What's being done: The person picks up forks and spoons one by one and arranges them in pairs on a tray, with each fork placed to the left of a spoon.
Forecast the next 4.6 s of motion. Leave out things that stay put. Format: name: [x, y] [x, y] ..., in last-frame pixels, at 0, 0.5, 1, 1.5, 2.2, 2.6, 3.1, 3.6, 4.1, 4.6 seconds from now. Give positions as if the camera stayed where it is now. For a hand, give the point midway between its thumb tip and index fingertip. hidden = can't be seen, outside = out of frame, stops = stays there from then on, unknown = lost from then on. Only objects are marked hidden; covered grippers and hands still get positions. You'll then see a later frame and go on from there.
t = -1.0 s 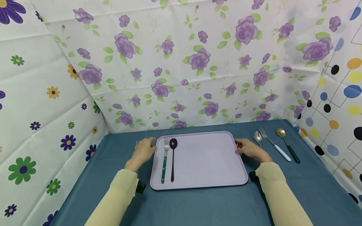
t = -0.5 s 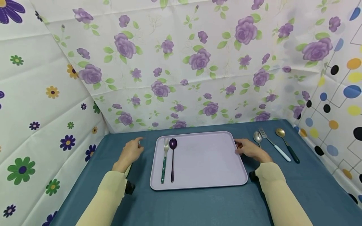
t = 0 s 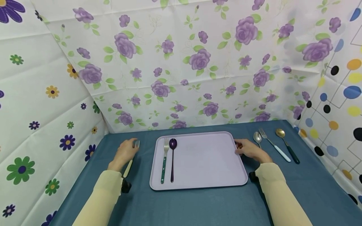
cream-handled fork: [131, 160] [131, 160] [131, 160] [132, 160] [132, 159] [132, 159] [133, 157] [139, 155] [145, 152] [151, 152]
left hand: [137, 143] [134, 147] [133, 152] [133, 153] [134, 153] [133, 153] [135, 151] [139, 149] [146, 147] [152, 147]

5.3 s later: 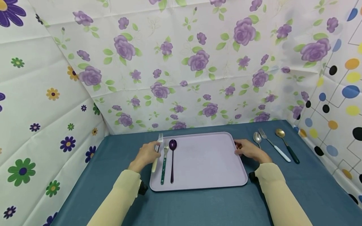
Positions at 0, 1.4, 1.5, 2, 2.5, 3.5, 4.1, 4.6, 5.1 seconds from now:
cream-handled fork: [157, 153] [175, 155] [177, 155] [180, 158] [184, 160] [187, 163] stops
left hand: [158, 148] [176, 149] [176, 150] [180, 152] [183, 154] [185, 156] [186, 156] [186, 159] [184, 152]

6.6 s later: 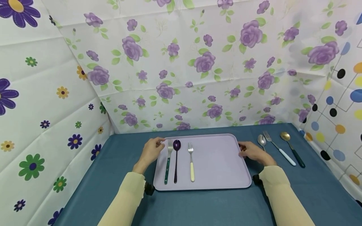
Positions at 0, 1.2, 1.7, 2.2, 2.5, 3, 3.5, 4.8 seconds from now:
left hand: [163, 141] [157, 147] [158, 149] [159, 153] stops
right hand: [234, 148] [234, 148] [234, 148] [235, 148] [234, 148] [236, 146] [256, 140] [259, 151]

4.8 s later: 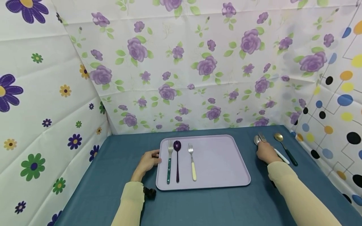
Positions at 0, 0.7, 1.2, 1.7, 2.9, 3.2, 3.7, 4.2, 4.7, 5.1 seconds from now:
ornate silver spoon: [262, 151] [262, 152] [261, 152] [258, 149] [244, 145] [240, 145] [236, 145] [234, 147] [228, 149] [223, 151]
right hand: [256, 150] [255, 149] [255, 149] [252, 147] [238, 141] [235, 140] [230, 142] [228, 143] [223, 145] [218, 147]

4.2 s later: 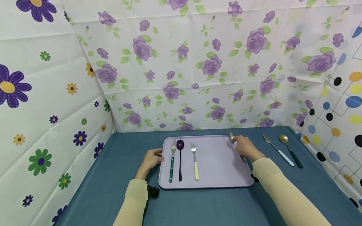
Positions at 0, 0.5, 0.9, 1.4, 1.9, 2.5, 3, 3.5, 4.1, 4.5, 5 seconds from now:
ornate silver spoon: [238, 148] [232, 149] [227, 151] [220, 152] [216, 153] [212, 155] [208, 156] [205, 157] [204, 159] stops
right hand: [232, 143] [226, 145] [221, 147] [215, 148] [211, 149] [207, 151] [203, 152] [201, 153] [200, 157] stops

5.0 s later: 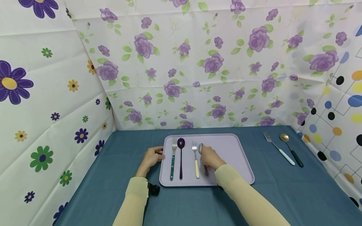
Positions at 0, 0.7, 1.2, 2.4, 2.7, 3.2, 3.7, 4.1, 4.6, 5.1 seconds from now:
right hand: [201, 157] [201, 158] [201, 154] [209, 148] [212, 147] [220, 143] [231, 139] [240, 136] [253, 138] [258, 140]

